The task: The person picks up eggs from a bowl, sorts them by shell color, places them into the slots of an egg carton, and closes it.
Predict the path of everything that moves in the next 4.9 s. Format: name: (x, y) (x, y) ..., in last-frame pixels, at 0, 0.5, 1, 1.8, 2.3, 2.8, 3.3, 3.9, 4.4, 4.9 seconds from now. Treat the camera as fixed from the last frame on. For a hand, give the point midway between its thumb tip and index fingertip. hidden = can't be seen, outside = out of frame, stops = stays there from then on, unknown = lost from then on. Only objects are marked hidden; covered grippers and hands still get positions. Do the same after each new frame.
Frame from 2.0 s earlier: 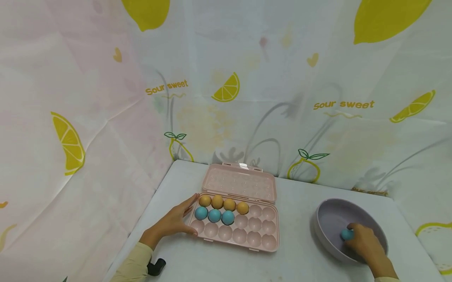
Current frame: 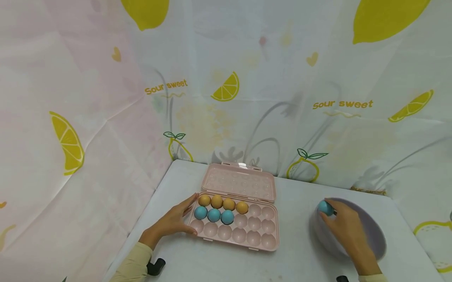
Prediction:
blue egg: (325, 208) (297, 206) (275, 203) (248, 213) (241, 218) stops
right hand: (320, 207) (291, 207) (268, 204) (242, 214) (235, 219) (235, 220) (235, 221) (241, 213) (265, 186) (272, 177)

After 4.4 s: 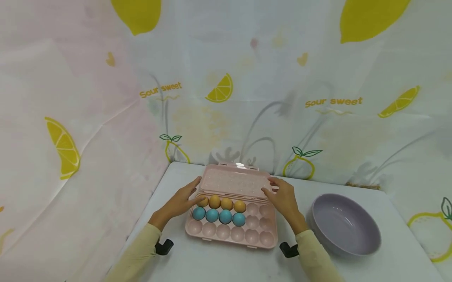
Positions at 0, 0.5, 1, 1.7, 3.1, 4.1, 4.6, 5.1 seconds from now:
pink plastic egg carton lid: (236, 183) (236, 183) (236, 181) (237, 181) (237, 175) (238, 178) (237, 189) (236, 205)
left hand: (198, 188) (199, 173) (199, 171) (202, 171) (199, 163) (189, 167) (190, 177) (196, 198)
right hand: (261, 185) (268, 175) (268, 178) (267, 182) (269, 173) (281, 172) (279, 181) (271, 203)

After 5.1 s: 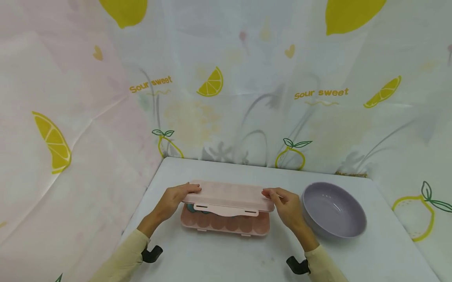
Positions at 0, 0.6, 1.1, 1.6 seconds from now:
pink plastic egg carton lid: (229, 196) (227, 205) stops
left hand: (190, 191) (192, 212) (192, 217) (195, 226)
right hand: (263, 193) (250, 212) (245, 221) (241, 227)

